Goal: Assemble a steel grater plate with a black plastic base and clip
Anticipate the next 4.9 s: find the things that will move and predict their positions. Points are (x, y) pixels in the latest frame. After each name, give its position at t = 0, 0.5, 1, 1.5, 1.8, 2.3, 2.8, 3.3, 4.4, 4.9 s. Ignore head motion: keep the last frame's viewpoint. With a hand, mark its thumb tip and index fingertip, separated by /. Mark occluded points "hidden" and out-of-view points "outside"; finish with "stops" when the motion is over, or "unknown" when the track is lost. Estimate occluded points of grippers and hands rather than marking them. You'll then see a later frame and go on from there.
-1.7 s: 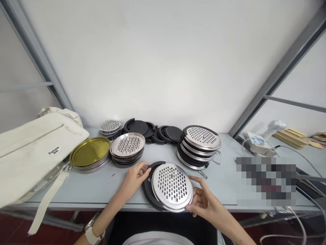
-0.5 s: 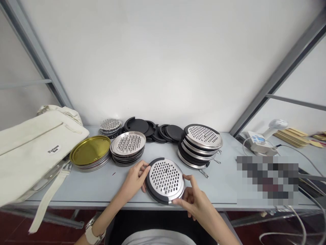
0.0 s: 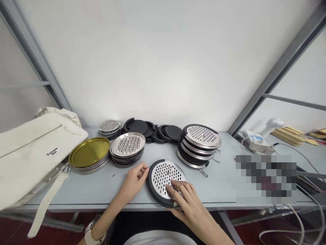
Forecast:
round black plastic base: (166, 183) (170, 181) (164, 165) (163, 172) stops
small metal wire clip: (203, 174) (203, 174) (203, 174) (201, 173) (198, 177) (170, 171) (165, 171) (168, 177) (184, 172) (183, 170)
left hand: (149, 169)/(149, 174) (159, 190)/(163, 175) (155, 163)/(154, 159) (152, 164)/(148, 157) (150, 166)/(148, 158) (151, 168)/(151, 159) (158, 174)/(161, 175) (158, 175)/(159, 177) (161, 180)/(165, 180) (165, 192)/(174, 179)
right hand: (171, 206)/(166, 188) (176, 193)/(171, 179) (210, 171)/(210, 172) (204, 173)/(203, 175) (201, 172)/(199, 174) (175, 164)/(174, 168) (172, 165)/(170, 169) (172, 176)/(176, 183) (185, 162)/(185, 168) (184, 161)/(184, 164)

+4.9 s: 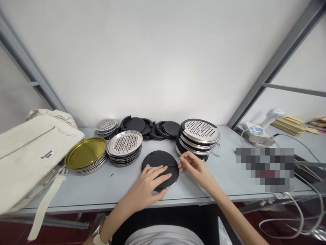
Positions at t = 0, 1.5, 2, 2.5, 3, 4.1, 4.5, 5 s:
small metal wire clip: (181, 167) (170, 173) (181, 161) (180, 164) (179, 163) (177, 166) stops
left hand: (164, 189)/(173, 176) (166, 171)/(168, 174) (168, 182)/(174, 170) (170, 186)/(177, 171) stops
right hand: (182, 158)/(183, 161) (172, 174)/(169, 175) (184, 165)/(184, 168) (182, 168)/(180, 171) (180, 167)/(178, 160) (177, 162)/(178, 165) stops

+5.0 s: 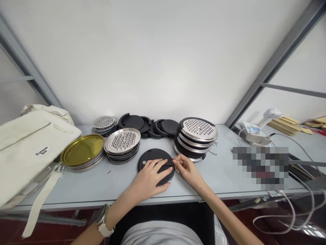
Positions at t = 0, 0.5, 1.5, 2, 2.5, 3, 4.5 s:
left hand: (168, 183)/(174, 170) (167, 182)/(173, 168) (167, 184)/(170, 163) stops
right hand: (174, 160)/(175, 163) (174, 161)/(174, 163) (175, 166)/(173, 161) (174, 168)/(172, 161) (174, 168)/(172, 161) (175, 164)/(171, 160) (173, 159)/(173, 161)

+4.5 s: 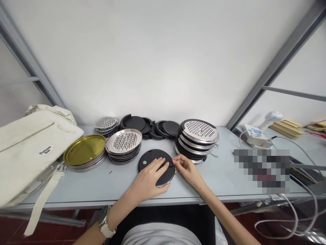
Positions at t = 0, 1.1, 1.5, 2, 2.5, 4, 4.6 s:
round black plastic base: (156, 169) (156, 169) (157, 169) (157, 169) (157, 169) (158, 172) (159, 176)
right hand: (173, 161)/(174, 162) (174, 161)/(173, 163) (174, 161)/(172, 163) (174, 161)/(172, 163) (174, 162)/(172, 163) (177, 162)/(173, 156) (177, 161)/(179, 167)

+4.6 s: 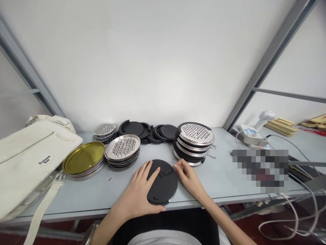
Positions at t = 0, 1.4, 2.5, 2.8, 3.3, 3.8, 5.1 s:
left hand: (162, 209)/(160, 168) (160, 208)/(164, 173) unknown

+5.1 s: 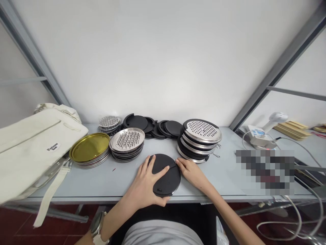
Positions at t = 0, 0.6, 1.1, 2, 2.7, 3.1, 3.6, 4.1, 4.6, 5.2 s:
left hand: (162, 198)/(168, 167) (163, 198)/(168, 166) (163, 190)/(166, 162) (160, 195)/(166, 166) (160, 196)/(166, 166) (160, 196)/(166, 166) (160, 197)/(167, 166) (162, 195)/(166, 166) (131, 151)/(132, 148) (126, 149)/(131, 145)

